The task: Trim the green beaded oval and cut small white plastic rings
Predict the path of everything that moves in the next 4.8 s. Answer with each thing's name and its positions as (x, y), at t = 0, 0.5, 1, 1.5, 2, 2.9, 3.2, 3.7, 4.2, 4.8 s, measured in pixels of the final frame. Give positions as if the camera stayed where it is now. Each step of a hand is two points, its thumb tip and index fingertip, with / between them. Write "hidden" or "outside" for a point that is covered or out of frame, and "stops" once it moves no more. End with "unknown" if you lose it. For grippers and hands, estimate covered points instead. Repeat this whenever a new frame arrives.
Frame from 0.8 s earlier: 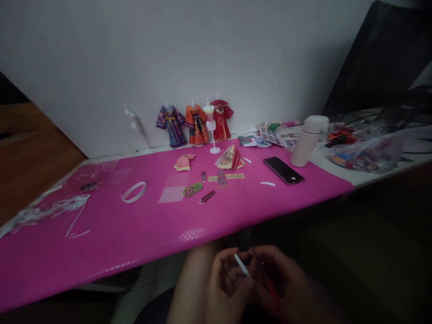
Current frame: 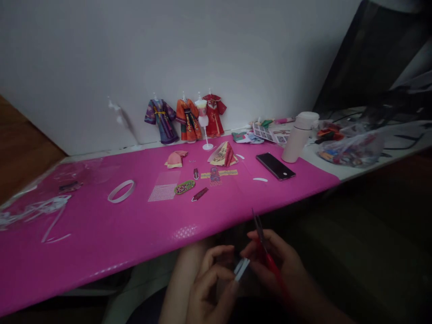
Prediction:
red-handled scissors: (267, 255) (270, 250) (267, 249) (274, 245) (259, 292) (257, 289) (257, 291) (256, 293) (255, 294) (258, 287)
thin white tape ring: (241, 269) (240, 270) (246, 283) (234, 277) (202, 275) (208, 278) (209, 279) (209, 280) (208, 281) (199, 281)
left hand: (238, 278)/(236, 292) (242, 283)/(243, 295) (247, 296)/(250, 273) (236, 292)/(238, 272) (204, 293)/(209, 265) (211, 299)/(215, 267) (213, 300)/(217, 268) (213, 301)/(217, 269) (210, 299)/(215, 270) (207, 298)/(213, 275)
right hand: (245, 259)/(247, 240) (251, 267)/(250, 239) (248, 268)/(247, 243) (255, 263)/(250, 239) outside/(243, 315) outside outside outside (248, 306)/outside outside/(256, 318)

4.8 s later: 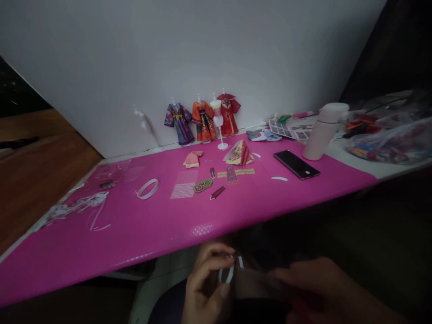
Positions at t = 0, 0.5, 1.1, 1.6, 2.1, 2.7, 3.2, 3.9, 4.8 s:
red-handled scissors: (282, 286) (275, 281) (272, 281) (280, 294) (280, 296) (274, 294) (275, 297) stops
thin white tape ring: (226, 272) (171, 215) (168, 211) stops
short white tape piece: (241, 262) (239, 261) (239, 263) (238, 274) (237, 276) (220, 252) (225, 256) (228, 256) (229, 257)
left hand: (233, 290)/(237, 269) (179, 212)/(177, 209) (205, 231)/(204, 241) (233, 269)/(229, 280) (236, 275)/(230, 281) (226, 250)/(223, 266) (229, 257)/(225, 269) (231, 257)/(225, 276) (232, 258)/(226, 273)
right hand: outside/(281, 316) (277, 312)/(268, 298) (280, 305)/(266, 293) (293, 308)/(279, 310) (293, 310)/(274, 308) outside/(270, 321) outside outside outside

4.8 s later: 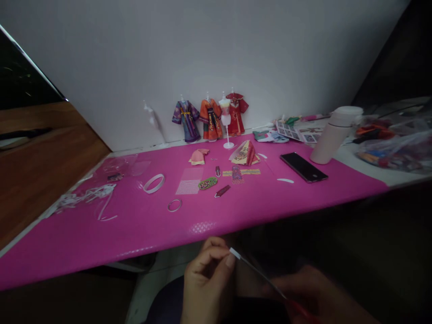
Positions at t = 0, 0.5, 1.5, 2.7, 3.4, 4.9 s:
left hand: (239, 255)/(232, 269) (239, 256)/(234, 266) (234, 251)/(231, 270) (234, 252)/(233, 270) (234, 254)/(232, 272) (230, 248)/(226, 262)

